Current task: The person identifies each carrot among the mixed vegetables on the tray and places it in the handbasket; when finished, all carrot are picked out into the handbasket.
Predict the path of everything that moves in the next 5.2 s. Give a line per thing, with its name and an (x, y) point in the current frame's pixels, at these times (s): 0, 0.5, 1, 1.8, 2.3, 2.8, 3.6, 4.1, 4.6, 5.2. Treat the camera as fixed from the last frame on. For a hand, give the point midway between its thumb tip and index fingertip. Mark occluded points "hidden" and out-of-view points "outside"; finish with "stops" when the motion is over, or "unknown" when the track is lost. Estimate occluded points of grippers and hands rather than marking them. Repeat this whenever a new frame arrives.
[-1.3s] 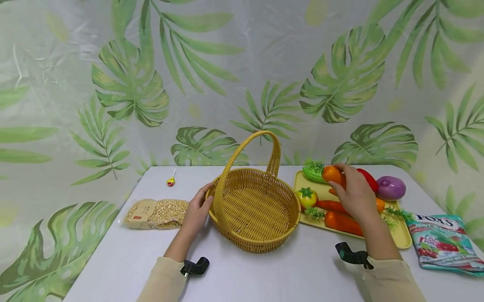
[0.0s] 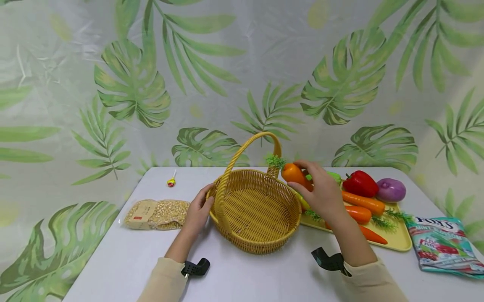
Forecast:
orange carrot with green leaves: (301, 180) (277, 191) (260, 209) (255, 222) stops
right hand: (295, 173) (268, 184) (252, 198) (250, 215) (253, 208) (269, 195) (300, 188) (316, 190) (325, 197) (332, 204)

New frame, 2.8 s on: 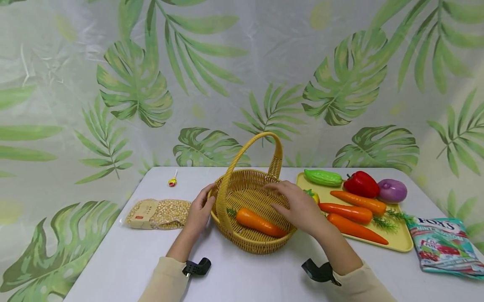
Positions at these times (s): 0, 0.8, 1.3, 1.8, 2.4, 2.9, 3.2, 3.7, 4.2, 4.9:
orange carrot with green leaves: (348, 212) (348, 212) (348, 212) (348, 212) (347, 213) (347, 212) (347, 208) (344, 199) (336, 187) (314, 178)
right hand: (271, 195) (301, 188) (317, 191) (326, 197) (334, 205) (336, 207) (335, 202) (336, 192) (330, 179) (309, 165)

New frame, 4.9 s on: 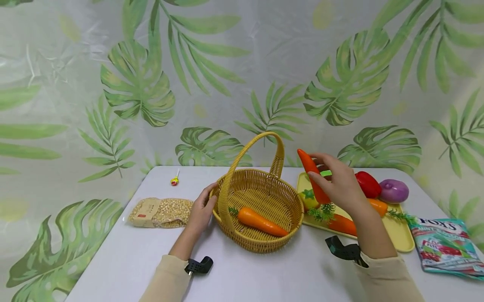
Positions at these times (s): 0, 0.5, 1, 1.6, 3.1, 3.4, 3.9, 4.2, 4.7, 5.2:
orange carrot with green leaves: (315, 178) (288, 178) (270, 185) (265, 199) (256, 209) stops
right hand: (310, 164) (285, 167) (268, 175) (261, 187) (273, 189) (284, 187) (301, 187) (311, 188) (329, 190) (344, 195)

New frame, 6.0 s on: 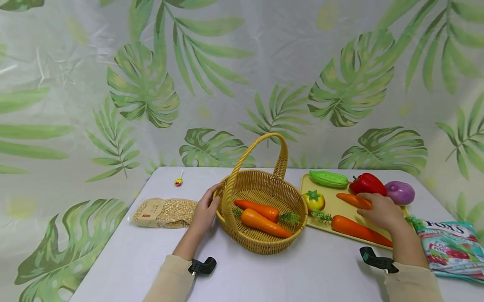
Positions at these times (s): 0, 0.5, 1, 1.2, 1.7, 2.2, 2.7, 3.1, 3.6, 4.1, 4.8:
orange carrot with green leaves: (368, 205) (366, 209) (363, 211) (362, 210) (349, 196) (337, 187) (324, 180) (315, 167) (300, 164) (280, 176) (269, 188)
right hand: (358, 204) (360, 206) (359, 207) (357, 206) (347, 194) (337, 186) (324, 175) (317, 164) (303, 161) (282, 173) (270, 183)

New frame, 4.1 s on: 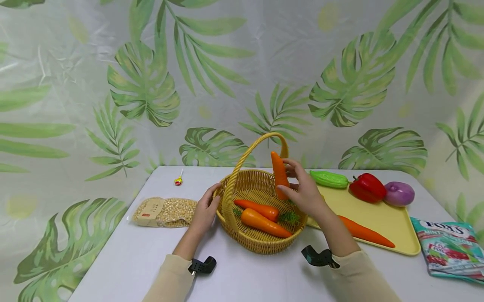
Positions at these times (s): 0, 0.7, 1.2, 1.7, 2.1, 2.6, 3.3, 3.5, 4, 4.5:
orange carrot with green leaves: (281, 176) (269, 188) (263, 192) (260, 198) stops
right hand: (282, 172) (270, 183) (266, 191) (265, 196) (266, 193) (276, 192) (301, 192) (306, 192) (315, 199) (327, 203)

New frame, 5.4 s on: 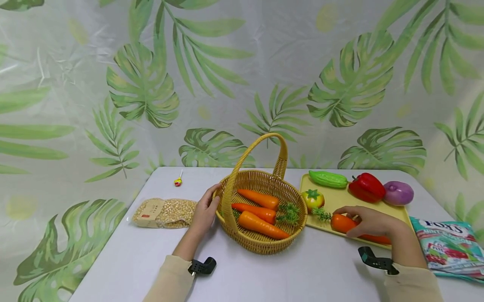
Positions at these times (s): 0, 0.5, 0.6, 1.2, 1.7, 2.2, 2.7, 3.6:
orange carrot with green leaves: (358, 230) (359, 230) (359, 230) (352, 218) (341, 209) (321, 203) (302, 195) (279, 202)
right hand: (342, 224) (342, 224) (342, 224) (336, 211) (327, 199) (311, 193) (292, 186) (269, 195)

